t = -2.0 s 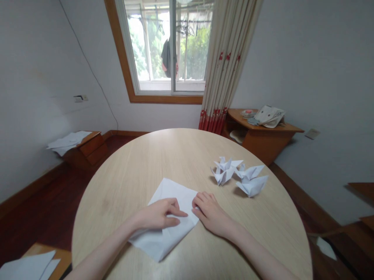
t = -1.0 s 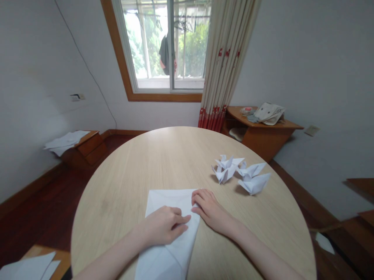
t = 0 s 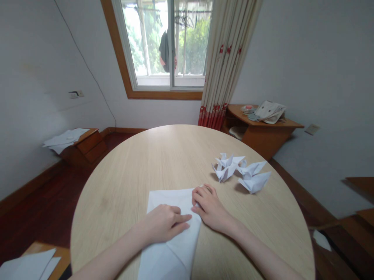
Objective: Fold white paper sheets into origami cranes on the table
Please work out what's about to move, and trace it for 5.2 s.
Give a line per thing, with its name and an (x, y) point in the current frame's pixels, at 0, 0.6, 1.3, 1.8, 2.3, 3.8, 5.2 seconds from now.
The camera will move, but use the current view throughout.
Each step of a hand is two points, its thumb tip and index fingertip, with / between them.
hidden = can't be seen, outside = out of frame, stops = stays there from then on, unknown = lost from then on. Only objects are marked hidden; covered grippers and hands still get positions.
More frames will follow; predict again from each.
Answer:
left hand: (187, 225)/(191, 221) (187, 222)/(189, 220) (186, 218)/(185, 219) (185, 219)/(183, 221) (186, 217)/(185, 221) (185, 219)/(186, 221) (177, 214)/(185, 206)
right hand: (195, 206)/(194, 207) (194, 203)/(193, 206) (198, 214)/(202, 221) (199, 212)/(203, 219) (200, 201)/(204, 208) (201, 183)/(202, 191) (191, 203)/(192, 204)

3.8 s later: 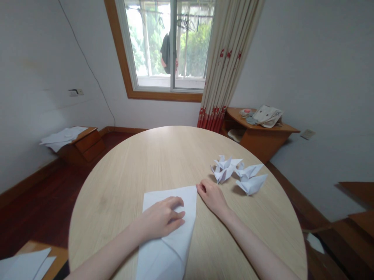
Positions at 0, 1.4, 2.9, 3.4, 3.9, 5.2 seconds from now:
white square paper sheet: (167, 229) (173, 227) (171, 213) (167, 201) (167, 197) (173, 197)
left hand: (183, 219)/(184, 222) (176, 214)/(184, 206) (176, 211)/(175, 192) (167, 196)/(171, 187) (164, 192)/(168, 188) (168, 198)/(178, 191)
right hand: (199, 184)/(200, 192) (190, 204)/(190, 204) (190, 211)/(185, 196) (191, 212)/(184, 199) (187, 223)/(177, 211) (191, 224)/(180, 213)

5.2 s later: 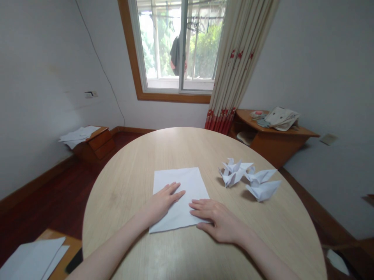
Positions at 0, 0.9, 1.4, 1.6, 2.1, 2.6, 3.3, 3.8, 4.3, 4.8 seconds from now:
white square paper sheet: (179, 198) (183, 196) (185, 200) (185, 200) (183, 203) (186, 204) (187, 206) (186, 207) (184, 208) (180, 216)
left hand: (174, 198)/(185, 192) (173, 221)/(175, 226) (165, 224)/(175, 223) (166, 224)/(176, 221) (173, 234)/(177, 233) (170, 234)/(174, 240) (174, 240)/(174, 246) (179, 246)/(181, 256) (177, 250)/(190, 234) (181, 251)/(192, 235)
right hand: (198, 226)/(187, 214) (196, 228)/(189, 224) (195, 265)/(182, 225) (195, 261)/(181, 223) (197, 220)/(199, 229) (202, 207)/(206, 212) (204, 209)/(191, 197) (195, 216)/(196, 217) (193, 216)/(192, 217) (190, 215)/(189, 216)

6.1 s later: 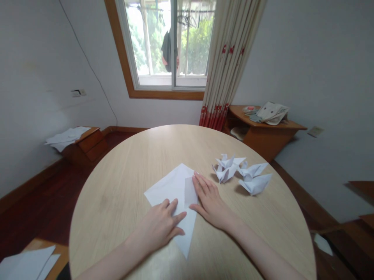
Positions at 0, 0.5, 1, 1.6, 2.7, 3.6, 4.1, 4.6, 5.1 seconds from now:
white square paper sheet: (176, 202) (176, 202) (174, 195) (174, 195) (173, 196) (174, 195) (174, 193) (173, 192) (177, 192)
left hand: (183, 234)/(186, 214) (183, 236)/(188, 209) (181, 225)/(185, 203) (179, 215)/(186, 203) (179, 216)/(186, 203) (178, 213)/(186, 204) (178, 210)/(183, 203) (183, 217)/(183, 200) (184, 218)/(188, 197)
right hand: (192, 201)/(194, 177) (191, 200)/(193, 177) (195, 194)/(197, 189) (195, 203)/(199, 210) (194, 233)/(201, 240) (195, 242)/(202, 245) (186, 228)/(198, 231) (194, 205)/(187, 200) (201, 201)/(186, 195)

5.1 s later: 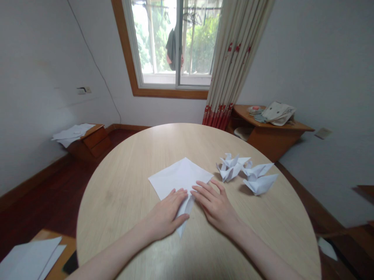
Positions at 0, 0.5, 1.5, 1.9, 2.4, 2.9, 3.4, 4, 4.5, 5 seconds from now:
white square paper sheet: (180, 189) (183, 190) (177, 193) (173, 202) (172, 205) (173, 204) (172, 206) (172, 206) (168, 227) (168, 233)
left hand: (187, 215)/(192, 195) (194, 245)/(194, 205) (183, 203)/(171, 218) (183, 199)/(177, 209) (182, 199)/(180, 200) (196, 188)/(189, 189) (193, 210)/(189, 207) (195, 213)/(190, 209) (193, 221)/(186, 219) (192, 227)/(185, 227)
right hand: (204, 199)/(189, 192) (201, 200)/(196, 203) (200, 193)/(202, 200) (201, 194)/(201, 202) (200, 195)/(201, 201) (198, 198)/(199, 203) (198, 199)/(200, 205) (198, 203)/(200, 206) (195, 209)/(197, 213) (194, 217)/(197, 218)

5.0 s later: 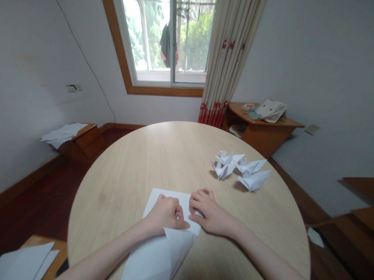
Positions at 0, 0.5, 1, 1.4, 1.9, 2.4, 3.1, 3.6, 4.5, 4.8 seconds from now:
left hand: (188, 226)/(181, 226) (186, 227)/(181, 221) (184, 227)/(184, 222) (187, 224)/(189, 222) (187, 222)/(189, 221) (189, 222)/(188, 223) (190, 220)/(185, 226) (190, 221)/(186, 225) (189, 221)/(188, 223) (190, 221)/(189, 223)
right hand: (190, 215)/(193, 217) (191, 213)/(193, 216) (191, 212)/(193, 215) (192, 209)/(192, 211) (193, 205)/(189, 199) (205, 221)/(215, 231) (204, 211)/(211, 222) (201, 198)/(207, 207) (201, 186)/(206, 196) (201, 184)/(206, 194)

